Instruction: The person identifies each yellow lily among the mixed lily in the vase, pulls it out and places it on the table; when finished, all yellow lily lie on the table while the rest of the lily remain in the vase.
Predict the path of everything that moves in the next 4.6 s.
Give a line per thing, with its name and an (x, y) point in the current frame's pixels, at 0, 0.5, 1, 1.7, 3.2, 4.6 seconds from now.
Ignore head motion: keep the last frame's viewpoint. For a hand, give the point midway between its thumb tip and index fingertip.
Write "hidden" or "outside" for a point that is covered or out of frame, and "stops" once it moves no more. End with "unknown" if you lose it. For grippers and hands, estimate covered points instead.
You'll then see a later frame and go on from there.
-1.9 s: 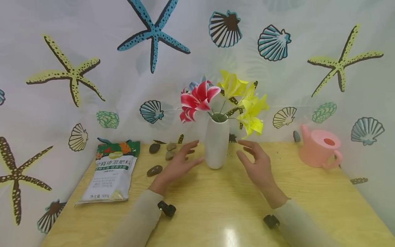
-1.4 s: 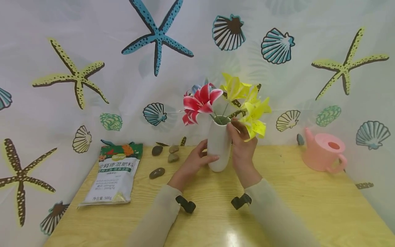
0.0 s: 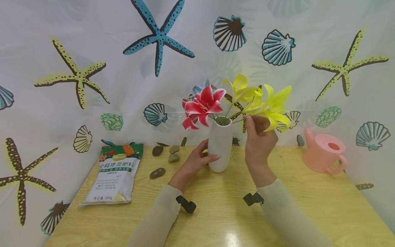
yellow lily: (270, 108) (294, 98) (272, 126) (248, 151) stops
right hand: (240, 117) (267, 120) (261, 143) (246, 163) (231, 118) (227, 111)

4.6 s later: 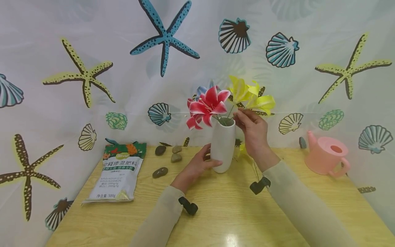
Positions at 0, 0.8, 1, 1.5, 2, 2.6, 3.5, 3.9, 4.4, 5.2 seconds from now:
yellow lily: (260, 105) (277, 90) (290, 86) (290, 110) (277, 140) (275, 152) (286, 154) stops
yellow lily: (240, 93) (240, 93) (240, 93) (240, 93) (240, 93) (240, 93) (240, 93) (240, 93) (240, 93) (253, 96)
right hand: (231, 112) (246, 103) (256, 102) (265, 124) (268, 151) (268, 161) (271, 147) (249, 126) (230, 115) (228, 111)

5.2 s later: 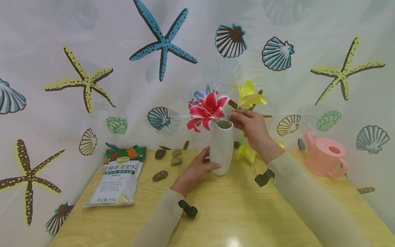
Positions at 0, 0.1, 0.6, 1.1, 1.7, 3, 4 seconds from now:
yellow lily: (248, 97) (248, 95) (258, 83) (277, 87) (294, 114) (295, 149) (291, 151)
right hand: (226, 114) (225, 112) (233, 101) (255, 107) (279, 129) (290, 148) (288, 163)

